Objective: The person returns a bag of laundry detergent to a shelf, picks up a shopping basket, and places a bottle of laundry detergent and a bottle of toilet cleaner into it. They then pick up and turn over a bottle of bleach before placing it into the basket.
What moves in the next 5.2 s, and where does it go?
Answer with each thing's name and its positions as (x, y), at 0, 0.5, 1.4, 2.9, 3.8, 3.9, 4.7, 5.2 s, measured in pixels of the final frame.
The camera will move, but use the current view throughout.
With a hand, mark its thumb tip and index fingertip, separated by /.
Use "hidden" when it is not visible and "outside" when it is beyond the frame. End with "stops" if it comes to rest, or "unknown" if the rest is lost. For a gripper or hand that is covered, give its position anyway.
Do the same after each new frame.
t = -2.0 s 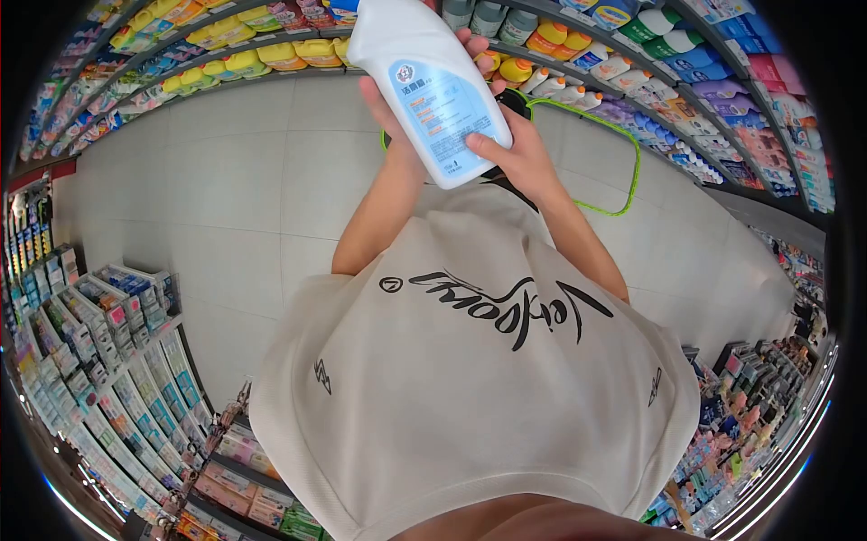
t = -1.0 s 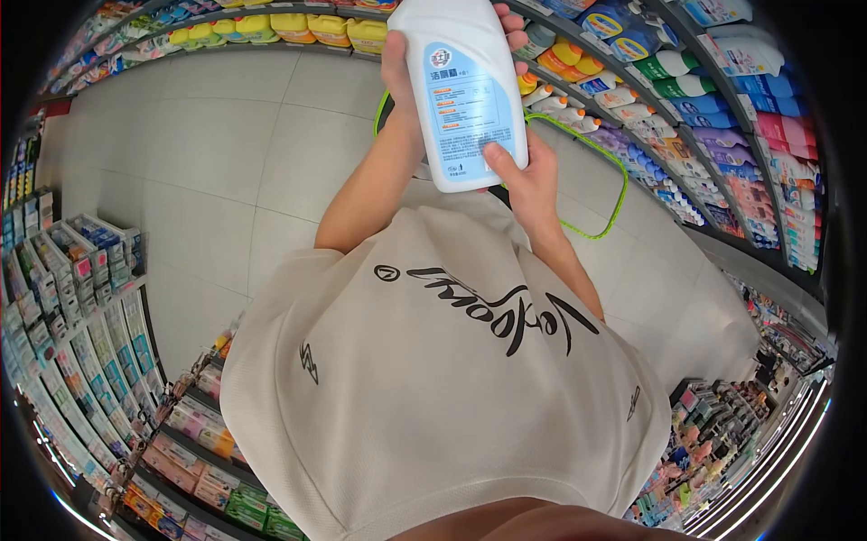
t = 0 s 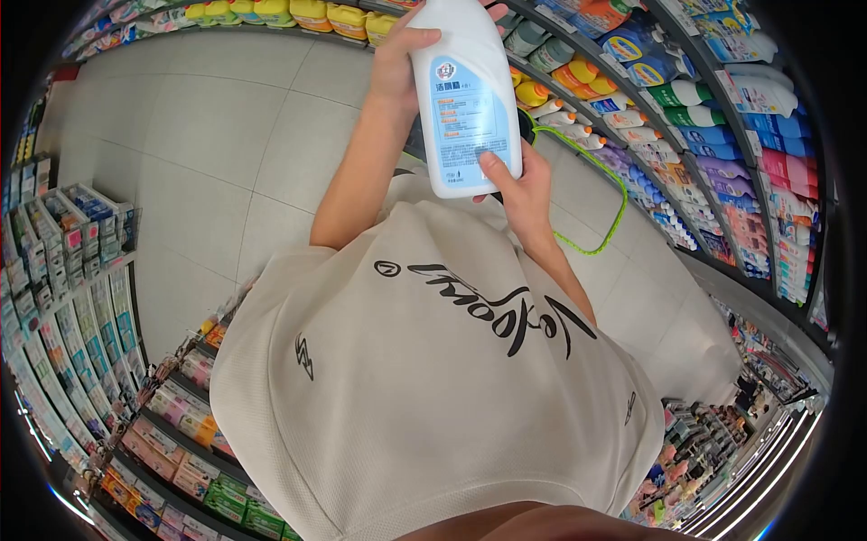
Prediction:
white toilet cleaner bottle with blue cap: (465, 92) (467, 101) (501, 93) (512, 100) (508, 106) (508, 106) (510, 114) (511, 118)
left hand: (440, 31)/outside (449, 56)/(484, 5) (486, 63)/(494, 62) (510, 72)/(513, 77) (506, 78)/(511, 82) (505, 78)/(510, 82) (507, 84)/(509, 91) (510, 87)/(512, 93)
right hand: (482, 154)/(481, 141) (480, 155)/(466, 128) (528, 118)/(478, 106) (531, 129)/(486, 115) (526, 137)/(483, 123) unknown

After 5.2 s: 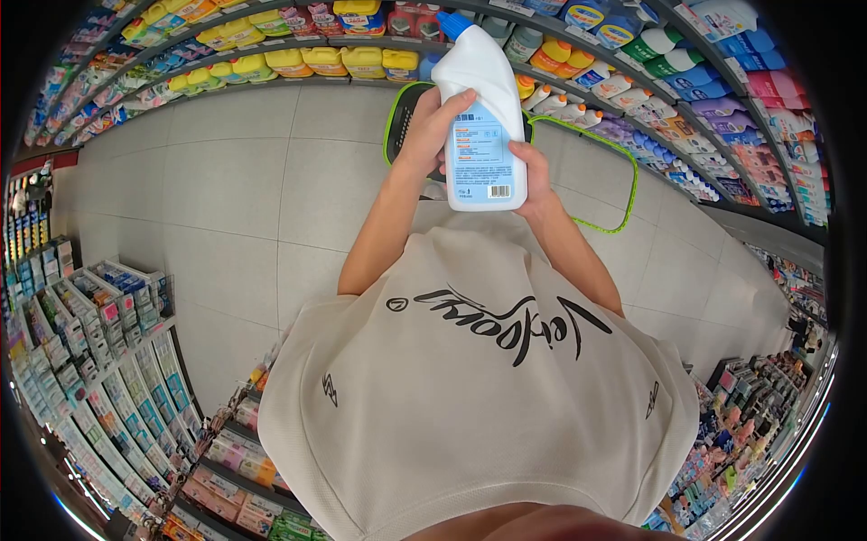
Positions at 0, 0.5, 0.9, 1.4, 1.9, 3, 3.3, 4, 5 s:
white toilet cleaner bottle with blue cap: (481, 119) (483, 121) (482, 122) (512, 120) (539, 162) (544, 155) (524, 138) (462, 140) (443, 130)
left hand: (468, 91)/(476, 95) (470, 93)/(478, 98) (471, 96)/(476, 98) (522, 137)/(483, 107) (549, 183)/(543, 106) (564, 169)/(581, 143) (535, 152)/(543, 121) (433, 137)/(422, 131) (429, 132)/(422, 127)

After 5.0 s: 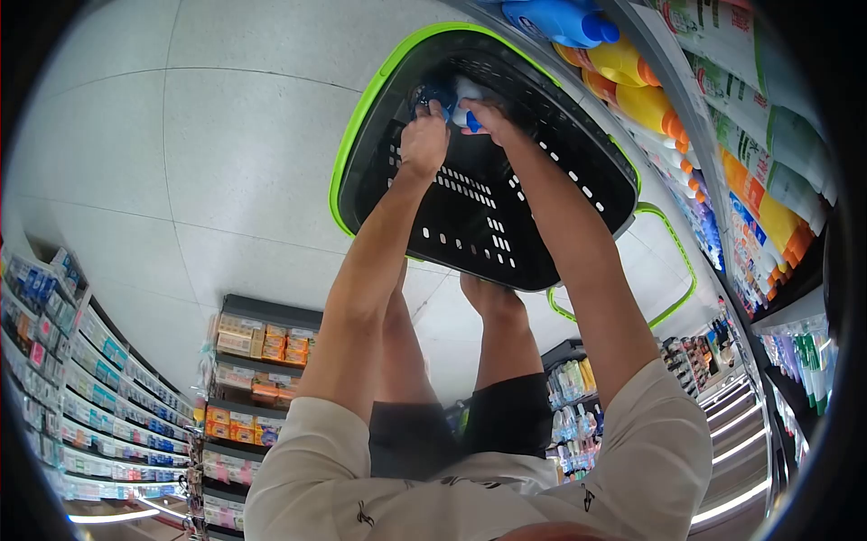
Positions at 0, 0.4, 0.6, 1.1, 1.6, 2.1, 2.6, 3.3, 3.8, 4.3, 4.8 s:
left hand: (446, 129)/(432, 111) (446, 132)/(421, 110) (444, 168)/(419, 144) (458, 337)/(442, 317) (610, 433)/(608, 411) (523, 414)/(515, 396) (490, 396)/(479, 385) (647, 432)/(648, 414) unknown
right hand: (460, 100)/(459, 106) (463, 109)/(463, 115) (485, 151)/(485, 160) (604, 354)/(589, 345) (567, 325)/(565, 315) (598, 365)/(594, 356) (580, 396)/(582, 381) (615, 396)/(615, 382) (660, 361)/(653, 352) (642, 343)/(636, 337) (639, 339)/(635, 333)

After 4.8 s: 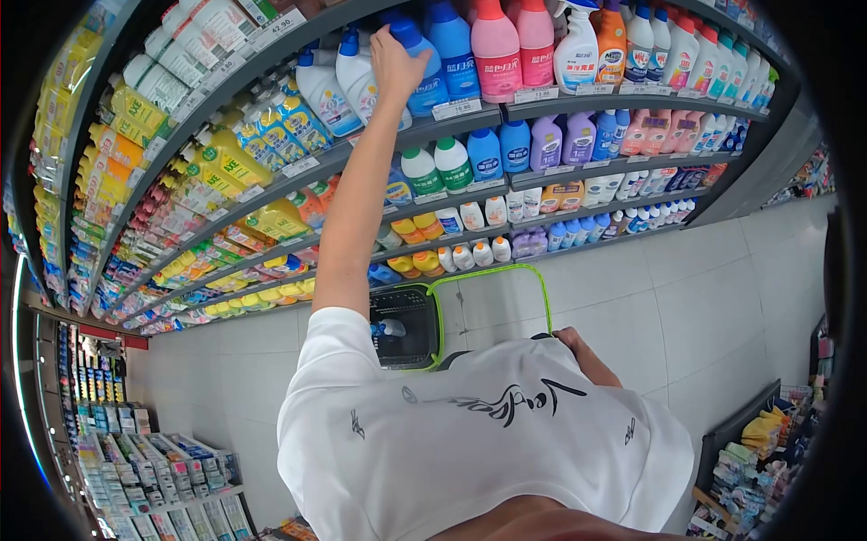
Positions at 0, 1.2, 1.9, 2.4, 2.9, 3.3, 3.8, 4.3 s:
blue bleach bottle: (419, 70) (416, 184) (467, 256) (473, 276) (460, 291) stops
left hand: (430, 51)/(386, 27) (406, 165)/(390, 137) (468, 235)/(460, 212) (435, 229)/(457, 226) (450, 273)/(445, 245) (466, 281)/(440, 245) (458, 273)/(441, 240) (439, 265)/(433, 240)
right hand: (550, 336)/(555, 339) (516, 261)/(509, 263) (490, 280)/(428, 279) (496, 301)/(435, 297) (479, 319)/(429, 314) (467, 325)/(438, 307) (467, 321)/(437, 305) (476, 320)/(430, 311)

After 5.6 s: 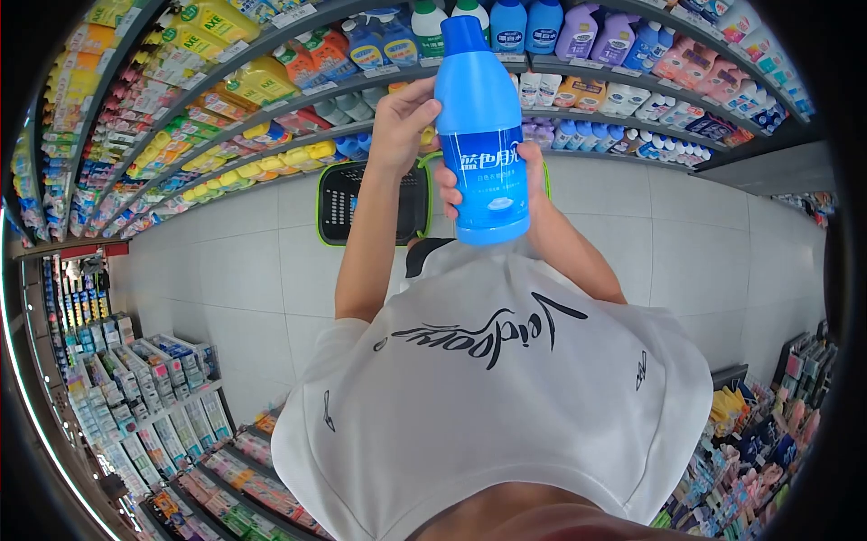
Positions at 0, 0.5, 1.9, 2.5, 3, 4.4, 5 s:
blue bleach bottle: (481, 137) (483, 100) (495, 95) (454, 106) (438, 114) (416, 129) (417, 132)
left hand: (440, 105)/(447, 79) (456, 127)/(445, 85) (483, 149)/(463, 93) (472, 136)/(461, 110) (437, 134)/(445, 119) (394, 142)/(436, 113) (398, 149)/(439, 115)
right hand: (529, 143)/(434, 144) (519, 94)/(454, 103) (516, 86)/(471, 94) (481, 122)/(486, 94) (471, 135)/(472, 102) (474, 154)/(460, 132) (473, 160)/(473, 139)

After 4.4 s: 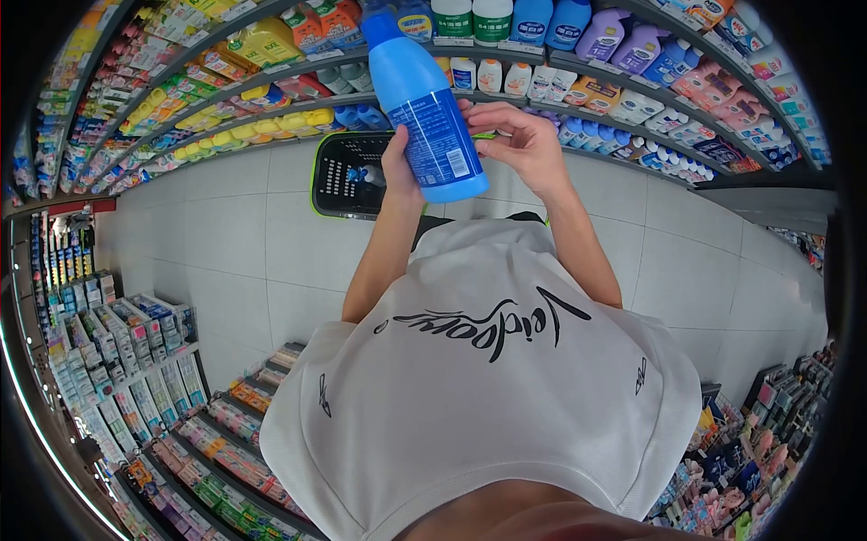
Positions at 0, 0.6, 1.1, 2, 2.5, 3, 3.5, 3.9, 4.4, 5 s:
blue bleach bottle: (424, 112) (425, 116) (424, 116) (426, 112) (433, 108) (441, 100) (441, 96) (443, 89) (381, 99) (259, 128)
left hand: (399, 124)/(447, 97) (403, 132)/(450, 100) (398, 133)/(451, 102) (416, 137)/(447, 109) (416, 126)/(438, 111) (416, 114)/(446, 108) (419, 113)/(442, 99) (415, 101)/(446, 95) (340, 113)/(388, 97) (224, 144)/(280, 107)
right hand: (483, 147)/(472, 122) (480, 152)/(484, 130) (478, 155)/(484, 139) (477, 153)/(483, 137) (475, 153)/(483, 127) (465, 153)/(482, 118) (454, 152)/(484, 110) (450, 140)/(481, 104) (455, 108)/(441, 95) (339, 136)/(332, 129)

